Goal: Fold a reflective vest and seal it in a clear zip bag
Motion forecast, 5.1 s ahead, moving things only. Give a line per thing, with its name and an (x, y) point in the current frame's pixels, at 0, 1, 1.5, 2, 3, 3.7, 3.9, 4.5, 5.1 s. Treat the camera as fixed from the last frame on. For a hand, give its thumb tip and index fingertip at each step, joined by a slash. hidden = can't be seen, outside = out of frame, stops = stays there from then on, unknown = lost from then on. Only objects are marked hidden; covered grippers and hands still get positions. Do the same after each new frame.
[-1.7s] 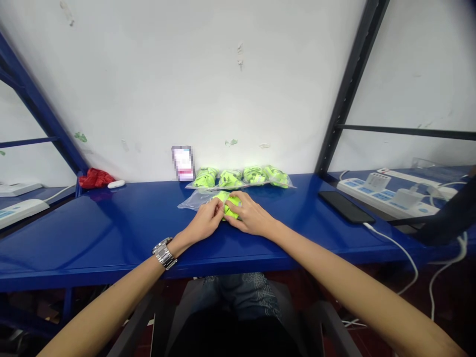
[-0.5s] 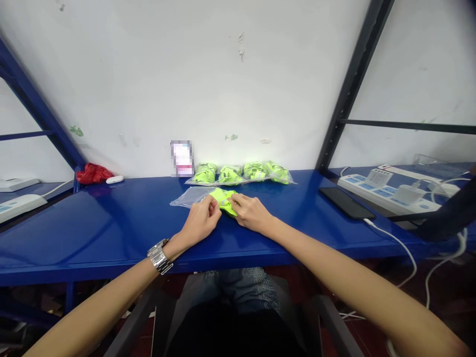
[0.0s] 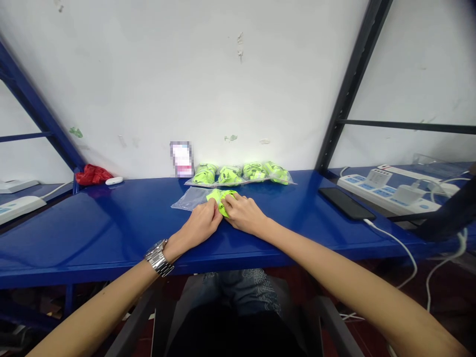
neon yellow reflective vest: (222, 200) (224, 207) (228, 207) (229, 210) (235, 205) (233, 211) (234, 212) (222, 200) (245, 179)
clear zip bag: (192, 199) (188, 195) (188, 197) (185, 195) (224, 188) (204, 195) (205, 196) (204, 186) (231, 191)
left hand: (219, 211)/(216, 216) (222, 195)/(219, 200) (218, 201)/(216, 204) (227, 203)/(222, 209) (225, 207)/(225, 212) (230, 201)/(223, 204) (231, 202)/(230, 203) (229, 198)/(225, 205) (239, 161)/(235, 169)
right hand: (225, 214)/(225, 207) (228, 217)/(223, 206) (226, 224)/(230, 187) (230, 215)/(226, 209) (243, 222)/(229, 209) (238, 232)/(231, 214) (243, 228)/(235, 211) (232, 214)/(226, 207) (245, 158)/(243, 170)

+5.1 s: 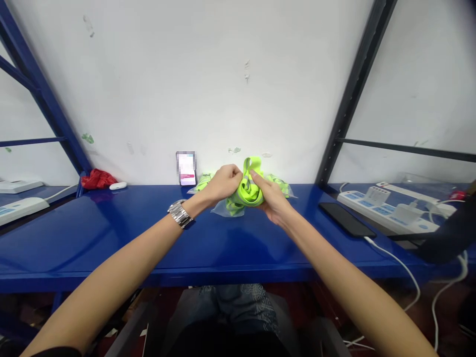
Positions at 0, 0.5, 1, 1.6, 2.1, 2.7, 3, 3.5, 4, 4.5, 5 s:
neon yellow reflective vest: (248, 190) (243, 189) (237, 192) (236, 196) (236, 184) (240, 192) (253, 188) (242, 198) (240, 198) (241, 206) (225, 198)
clear zip bag: (234, 201) (240, 201) (234, 202) (237, 203) (236, 193) (236, 200) (248, 197) (242, 202) (239, 202) (241, 209) (223, 199)
left hand: (243, 173)/(238, 180) (242, 179)/(230, 186) (232, 183)/(222, 177) (229, 185)/(221, 182) (229, 181)/(220, 175) (232, 187)/(230, 184) (249, 190)/(240, 189) (242, 196)/(228, 197) (233, 198)/(225, 199) (235, 207)/(230, 209) (240, 214)/(236, 217)
right hand: (249, 171)/(246, 182) (245, 180)/(244, 188) (239, 183)/(245, 187) (241, 190)/(252, 193) (249, 183)/(250, 185) (242, 190)/(254, 193) (249, 194)/(256, 192) (244, 189)/(260, 195) (246, 203)/(248, 198) (237, 205)/(243, 202) (243, 196)/(242, 196)

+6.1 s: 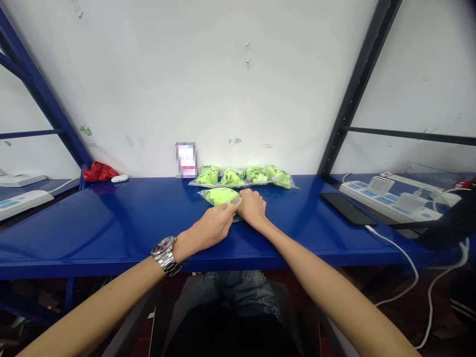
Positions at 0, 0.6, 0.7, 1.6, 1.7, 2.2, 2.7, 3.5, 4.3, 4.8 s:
neon yellow reflective vest: (222, 197) (229, 203) (228, 203) (234, 202) (235, 200) (238, 195) (230, 197) (236, 198) stops
clear zip bag: (221, 199) (229, 204) (228, 204) (234, 202) (235, 199) (239, 192) (230, 194) (236, 195) (238, 197) (238, 199)
left hand: (235, 216)/(234, 221) (216, 217)/(215, 216) (215, 218)/(213, 220) (220, 200)/(222, 196) (220, 195)/(223, 192) (233, 186)/(228, 184) (225, 179)/(221, 178) (221, 171)/(226, 166) (224, 177)/(228, 173) (230, 179)/(227, 181)
right hand: (238, 202)/(239, 203) (243, 216)/(248, 212) (242, 216)/(244, 211) (253, 200)/(250, 191) (252, 191)/(251, 183) (251, 168)/(249, 163) (247, 175)/(247, 180) (255, 170)/(250, 169) (238, 178)/(237, 178) (233, 180)/(235, 182)

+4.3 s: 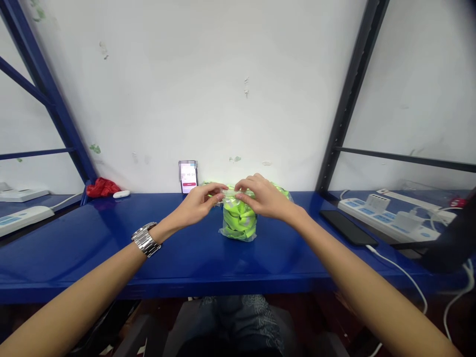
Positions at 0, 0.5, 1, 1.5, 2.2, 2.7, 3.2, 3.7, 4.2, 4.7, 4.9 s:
neon yellow reflective vest: (239, 217) (238, 219) (240, 218) (240, 221) (242, 222) (240, 221) (237, 221) (238, 222) (236, 222) (233, 223) (232, 224)
clear zip bag: (239, 215) (238, 217) (240, 216) (240, 219) (242, 221) (240, 220) (237, 220) (238, 220) (236, 220) (233, 221) (232, 222)
left hand: (225, 196)/(230, 191) (231, 198)/(228, 199) (227, 198)/(226, 198) (230, 199)/(228, 201) (231, 201)/(230, 204) (232, 202)/(231, 203) (226, 198)/(227, 200) (229, 198)/(229, 201) (227, 198)/(228, 201) (241, 195)/(237, 200) (241, 200)/(233, 202)
right hand: (238, 196)/(237, 196) (234, 198)/(236, 200) (238, 197)/(237, 199) (238, 199)/(236, 202) (240, 198)/(237, 200) (242, 199)/(240, 202) (241, 198)/(242, 201) (239, 199)/(242, 200) (241, 198)/(241, 196) (248, 199)/(246, 200) (247, 203)/(245, 200)

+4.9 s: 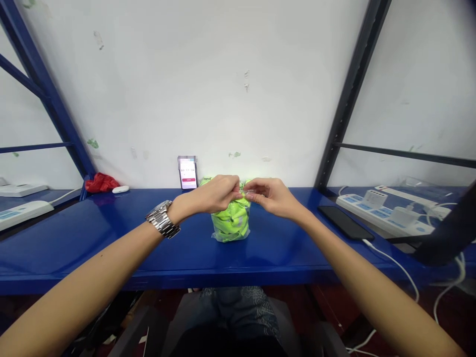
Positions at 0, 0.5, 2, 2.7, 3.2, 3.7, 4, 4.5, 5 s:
left hand: (240, 195)/(232, 196) (245, 195)/(237, 202) (241, 196)/(240, 200) (237, 201)/(237, 206) (250, 190)/(247, 182) (239, 195)/(233, 191) (247, 198)/(235, 193) (242, 197)/(237, 196) (240, 193)/(235, 196)
right hand: (246, 197)/(243, 194) (248, 194)/(248, 197) (244, 222)/(244, 210) (239, 221)/(242, 214) (246, 186)/(246, 178) (249, 190)/(244, 183) (250, 193)/(250, 190) (247, 204)/(244, 203) (247, 198)/(247, 197)

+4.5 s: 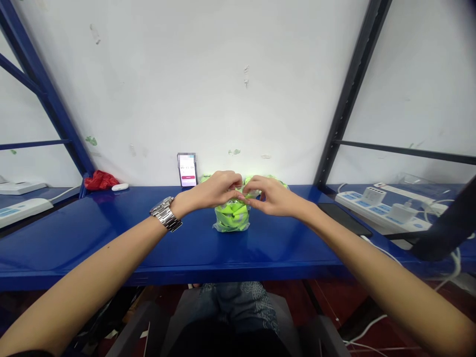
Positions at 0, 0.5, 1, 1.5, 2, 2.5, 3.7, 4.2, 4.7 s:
left hand: (241, 194)/(236, 194) (240, 191)/(234, 193) (243, 191)/(235, 198) (245, 191)/(245, 190) (244, 189)/(242, 194) (249, 192)/(243, 198) (247, 191)/(244, 197) (250, 191)/(242, 197) (243, 192)/(237, 198)
right hand: (246, 201)/(243, 200) (247, 195)/(247, 194) (248, 201)/(260, 209) (253, 192)/(255, 181) (254, 192)/(255, 196) (255, 193)/(255, 196) (254, 193)/(253, 196) (257, 188)/(255, 194) (258, 188)/(257, 192)

